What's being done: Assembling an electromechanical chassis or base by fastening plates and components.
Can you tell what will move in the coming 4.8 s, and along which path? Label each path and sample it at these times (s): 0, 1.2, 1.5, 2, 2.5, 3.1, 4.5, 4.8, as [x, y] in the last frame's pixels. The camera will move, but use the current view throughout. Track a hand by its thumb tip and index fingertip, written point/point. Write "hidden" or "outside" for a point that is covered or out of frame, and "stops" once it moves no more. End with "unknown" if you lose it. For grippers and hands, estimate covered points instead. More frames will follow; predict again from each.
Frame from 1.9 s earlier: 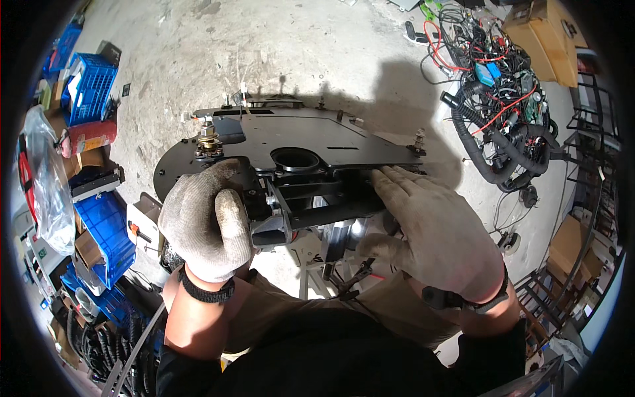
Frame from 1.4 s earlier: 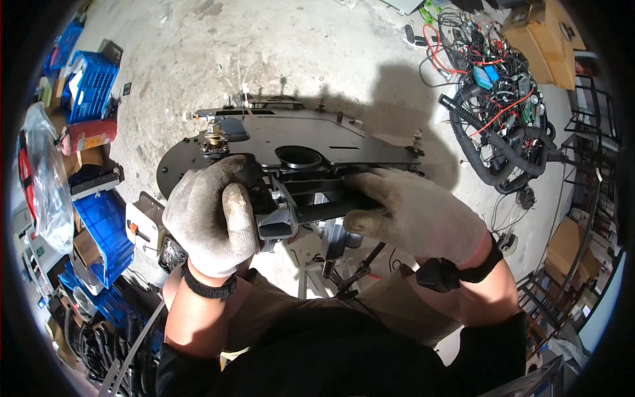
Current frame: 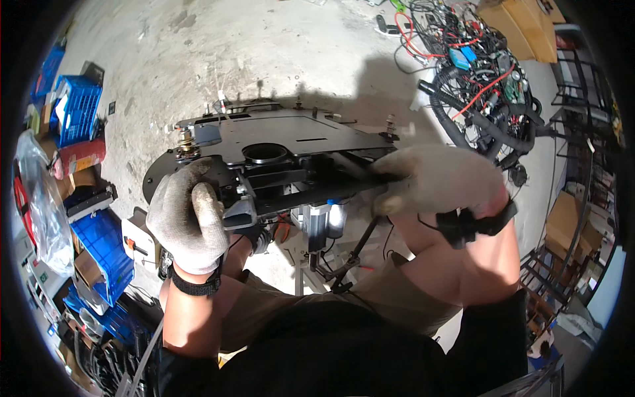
black metal chassis assembly with actuator: [283, 167] [289, 160] [280, 167] [275, 165] [294, 181] [285, 180] [294, 168] [293, 168]
metal hex key: hidden [388, 112] [388, 117] [386, 135] [376, 181] [377, 168] [351, 166] [354, 159]
left hand: [202, 182]/[207, 163] [190, 185]/[193, 169] [201, 188]/[206, 175] [204, 212]/[204, 192] [150, 225]/[154, 203] [143, 225]/[146, 200] [161, 197]/[166, 172] [162, 198]/[167, 173]
right hand: [392, 201]/[382, 174] [392, 122]/[385, 118] [460, 119]/[449, 103] [407, 155]/[397, 141] [426, 189]/[414, 170] [416, 193]/[396, 166] [372, 171]/[374, 169] [378, 167]/[381, 163]

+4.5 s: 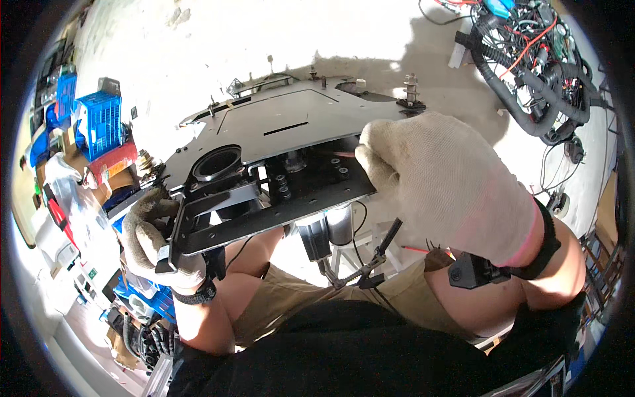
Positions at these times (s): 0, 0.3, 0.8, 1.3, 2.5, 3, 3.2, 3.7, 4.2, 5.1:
black metal chassis assembly with actuator: [288, 159] [286, 159] [287, 157] [285, 156] [285, 151] [286, 152] [286, 151] [287, 152] [284, 151] [252, 165]
metal hex key: [346, 154] [348, 144] hidden hidden hidden hidden hidden [344, 140] [340, 137] [360, 144]
left hand: [138, 222]/[148, 191] [140, 222]/[150, 191] [139, 223]/[149, 191] [139, 220]/[151, 189] [136, 231]/[148, 191] [135, 220]/[149, 189] [135, 220]/[149, 190] [138, 218]/[151, 189] [140, 212]/[153, 185] [150, 204]/[163, 178]
right hand: [376, 159]/[382, 155] [384, 153]/[390, 146] [386, 167]/[372, 149] [385, 172]/[373, 156] [376, 158]/[360, 131] [367, 181]/[354, 155] [368, 181]/[356, 157] [390, 182]/[364, 149] [383, 175]/[363, 150] [414, 183]/[386, 157]

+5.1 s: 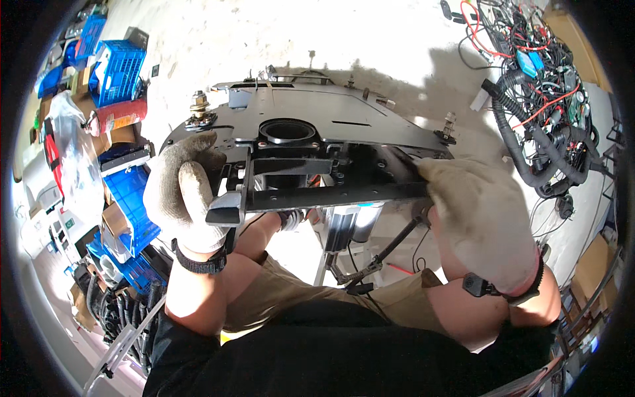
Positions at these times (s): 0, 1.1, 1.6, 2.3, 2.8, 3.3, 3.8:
black metal chassis assembly with actuator: [308, 149] [327, 182] [320, 174] [310, 162] [309, 160] [293, 172] [323, 153]
left hand: [192, 157]/[204, 136] [225, 81]/[221, 82] unknown
right hand: [443, 198]/[429, 172] [391, 215]/[393, 216] [391, 236]/[393, 236] [422, 226]/[424, 225] [421, 216]/[422, 215] [426, 216]/[428, 215] [431, 214]/[433, 213]

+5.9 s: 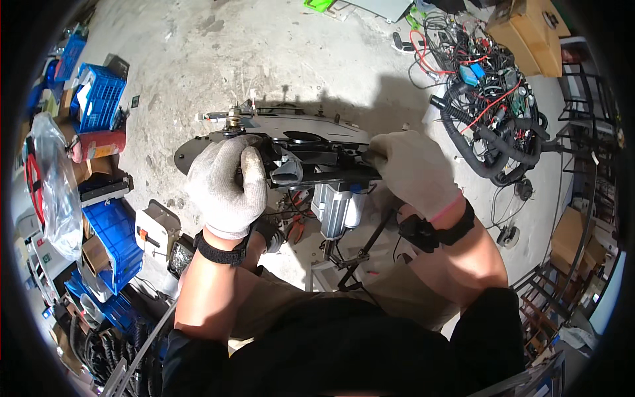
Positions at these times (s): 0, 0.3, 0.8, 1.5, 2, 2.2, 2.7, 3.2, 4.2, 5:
black metal chassis assembly with actuator: [308, 154] [310, 153] [315, 153] [320, 156] [320, 157] [321, 157] [293, 154] [301, 158] [306, 163] [310, 154]
metal hex key: [362, 154] [359, 150] [423, 131] [424, 142] [381, 144] [365, 147] hidden hidden hidden hidden
left hand: [249, 151]/[250, 145] [248, 148]/[249, 144] [244, 143]/[247, 135] [229, 151]/[235, 151] [230, 147]/[237, 143] [238, 148]/[244, 142] [261, 140]/[256, 139] [271, 131]/[267, 136] [272, 134]/[265, 138] [273, 121]/[269, 123]
right hand: [378, 156]/[377, 154] [373, 154]/[374, 150] [438, 139]/[440, 136] [440, 149]/[446, 145] [390, 153]/[392, 155] [375, 162]/[376, 163] [373, 175]/[371, 150] [366, 148]/[363, 146] [341, 231]/[345, 225] [360, 148]/[358, 148]

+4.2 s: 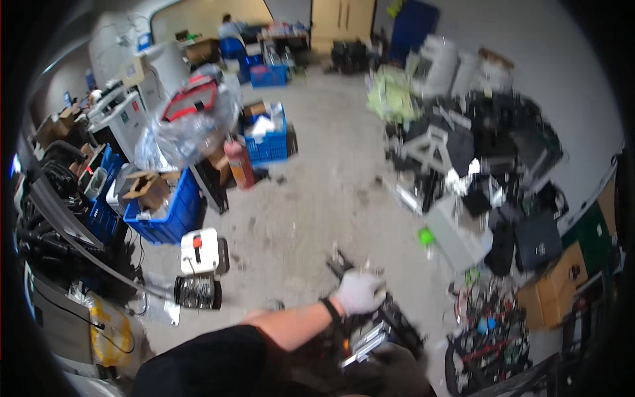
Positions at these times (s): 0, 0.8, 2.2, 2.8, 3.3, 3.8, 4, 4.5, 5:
black metal chassis assembly with actuator: [385, 313] [387, 311] [373, 288] [371, 290] [371, 294] [357, 320] [363, 320] [370, 316] [385, 305]
left hand: [383, 288]/[376, 287] [387, 283]/[382, 283] [380, 344]/[368, 319] [386, 343]/[363, 317] [369, 345]/[356, 322] [365, 359]/[353, 347] [366, 354]/[359, 348] [383, 346]/[372, 342] [375, 324]/[381, 303]
right hand: [372, 358]/[374, 357] [402, 329]/[397, 331] [395, 320]/[388, 321] [395, 323]/[386, 323] [386, 326]/[384, 317] [376, 356]/[383, 337] [386, 348]/[391, 339] [399, 332]/[405, 331] [408, 312]/[413, 309]

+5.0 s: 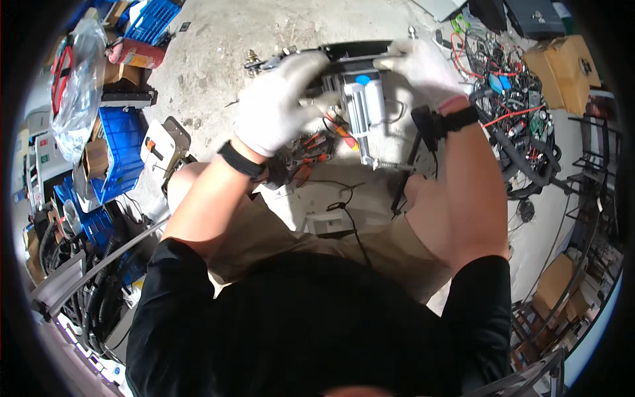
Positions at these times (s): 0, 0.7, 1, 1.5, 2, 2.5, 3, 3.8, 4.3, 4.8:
black metal chassis assembly with actuator: [337, 65] [344, 82] [347, 68] [366, 53] [369, 45] [384, 42] [372, 55] [364, 52] stops
red and orange screwdriver: [340, 131] [340, 131] [340, 131] [340, 131] [340, 131] [314, 135] [515, 102] [435, 42] [426, 61] [444, 81]
left hand: [329, 94]/[320, 60] [317, 101]/[310, 58] [342, 83]/[330, 44] [363, 58]/[346, 30] [370, 43]/[359, 22] [376, 47]/[352, 23] [351, 70]/[341, 33] [346, 75]/[332, 34] stops
right hand: [379, 66]/[388, 62] [394, 104]/[401, 100] [406, 93]/[413, 91] [386, 126]/[392, 114] [329, 159]/[331, 158] [315, 149]/[321, 150] [548, 142]/[550, 114] [466, 12]/[443, 26] [454, 47]/[445, 51] [472, 88]/[471, 69]

